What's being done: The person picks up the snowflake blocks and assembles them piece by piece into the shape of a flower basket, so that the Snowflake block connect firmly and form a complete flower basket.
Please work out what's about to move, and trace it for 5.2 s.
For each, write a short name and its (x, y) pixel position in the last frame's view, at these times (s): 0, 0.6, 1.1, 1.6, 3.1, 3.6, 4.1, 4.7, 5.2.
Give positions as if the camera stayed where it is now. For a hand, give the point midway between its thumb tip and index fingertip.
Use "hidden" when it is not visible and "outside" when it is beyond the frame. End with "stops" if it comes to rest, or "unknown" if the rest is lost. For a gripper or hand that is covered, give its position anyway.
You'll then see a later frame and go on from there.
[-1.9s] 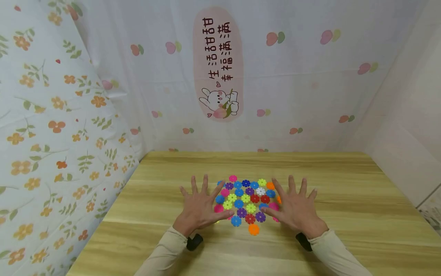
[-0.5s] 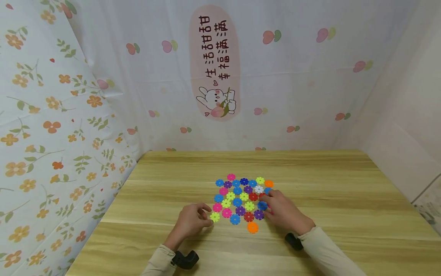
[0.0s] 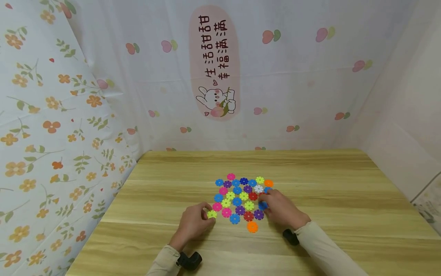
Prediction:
yellow-green snowflake block: (212, 215) (211, 214) (214, 211) (215, 208) (229, 201) (237, 198) (241, 194) stops
light blue snowflake block: (263, 205) (264, 206) (265, 205) (265, 203) (266, 204) (258, 200) (252, 194) stops
left hand: (216, 217) (215, 216) (215, 210) (217, 209) (232, 201) (241, 197) (245, 192) (248, 190) (249, 193)
right hand: (264, 209) (264, 208) (266, 205) (265, 207) (266, 206) (260, 201) (255, 197) stops

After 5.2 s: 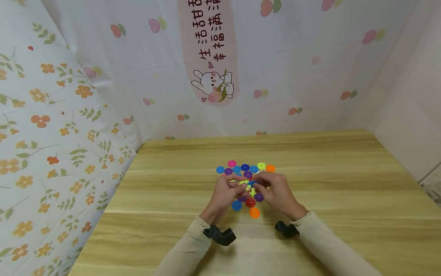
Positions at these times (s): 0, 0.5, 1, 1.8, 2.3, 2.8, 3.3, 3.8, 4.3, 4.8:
yellow-green snowflake block: (243, 182) (241, 184) (235, 183) (239, 183) (241, 184) (241, 184) (243, 185) (242, 186) (236, 191) (238, 194)
light blue snowflake block: (251, 184) (248, 182) (241, 179) (245, 180) (246, 180) (247, 181) (247, 183) (243, 182) (234, 184) (237, 188)
purple snowflake block: (259, 197) (259, 197) (258, 196) (256, 191) (253, 184) (252, 183) (252, 183) (247, 183) (240, 183) (242, 186)
right hand: (255, 185) (254, 183) (258, 196) (259, 192) (257, 185) (256, 185) (255, 186) (261, 186) (274, 197) (274, 196)

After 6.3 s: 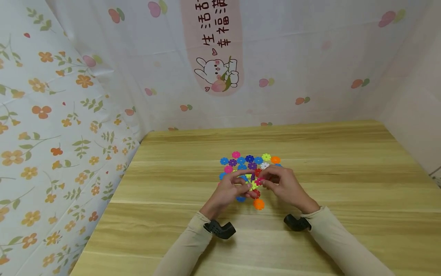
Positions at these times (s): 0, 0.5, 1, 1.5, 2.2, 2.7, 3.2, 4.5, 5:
yellow-green snowflake block: (249, 186) (251, 187) (249, 185) (249, 185) (253, 186) (255, 187) stops
light blue snowflake block: (245, 179) (246, 180) (242, 179) (242, 179) (244, 180) (244, 180) (246, 180) (246, 189) (247, 187)
orange snowflake block: (259, 204) (259, 204) (258, 203) (263, 201) (262, 183) stops
left hand: (256, 179) (257, 179) (249, 178) (248, 179) (252, 179) (255, 181) (256, 180) (261, 187) (261, 184)
right hand: (263, 182) (261, 184) (259, 201) (263, 203) (264, 185) (263, 186) (263, 184) (290, 174) (289, 175)

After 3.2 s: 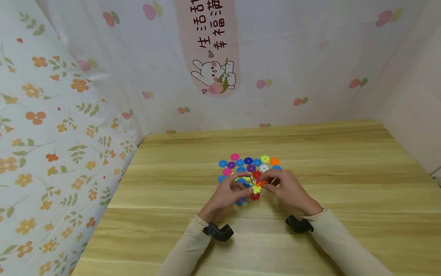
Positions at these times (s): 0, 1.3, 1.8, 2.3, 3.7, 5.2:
light blue snowflake block: (245, 183) (244, 192) (245, 190) (245, 189) (247, 191) (251, 194)
purple snowflake block: (251, 181) (248, 186) (248, 184) (248, 182) (248, 184) (245, 190)
pink snowflake block: (256, 181) (254, 184) (254, 183) (253, 181) (253, 181) (247, 185)
orange snowflake block: (262, 184) (261, 187) (261, 185) (260, 182) (260, 181) (250, 182)
orange snowflake block: hidden (286, 174) (285, 177) (272, 182) (263, 185) (257, 180)
left hand: (254, 183) (259, 190) (260, 187) (261, 185) (261, 186) (262, 189)
right hand: (262, 186) (289, 175) (288, 177) (277, 183) (267, 188) (288, 186)

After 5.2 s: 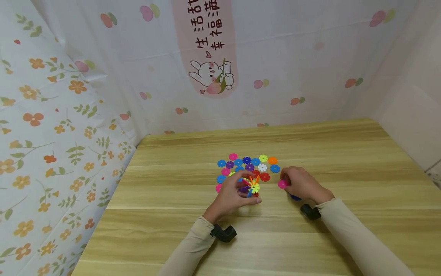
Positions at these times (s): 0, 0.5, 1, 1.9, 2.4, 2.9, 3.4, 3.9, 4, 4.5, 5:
pink snowflake block: (283, 184) (277, 186) (264, 184) (263, 184) (262, 183) (264, 182) (261, 179) (258, 178) (258, 177) (259, 178) (262, 178)
dark blue snowflake block: (295, 197) (295, 197) (295, 197) (295, 197) (295, 197) (295, 197) (295, 197) (297, 194) (297, 193) (275, 185) (267, 184)
right hand: (286, 185) (279, 186) (265, 185) (267, 185) (266, 184) (268, 181) (283, 184) (295, 197) (295, 198) (279, 188) (269, 187)

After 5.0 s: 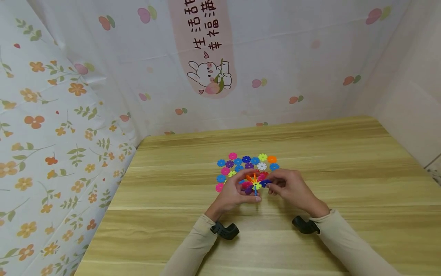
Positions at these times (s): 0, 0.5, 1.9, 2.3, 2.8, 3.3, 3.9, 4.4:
orange snowflake block: (249, 179) (251, 180) (241, 183) (240, 182) (241, 181) stops
orange snowflake block: (254, 177) (255, 178) (246, 179) stops
pink snowflake block: (261, 177) (262, 177) (252, 178) (251, 176) (250, 176) hidden hidden hidden
dark blue snowflake block: (265, 182) (264, 183) (257, 181) (256, 180) (256, 179) (257, 179) (256, 177) hidden
light blue snowflake block: (274, 166) (274, 166) (275, 169) (277, 171) (271, 179) (262, 182) (258, 182) (257, 182)
right hand: (268, 185) (267, 185) (276, 172) (278, 174) (273, 181) (264, 185) (261, 186) (259, 185)

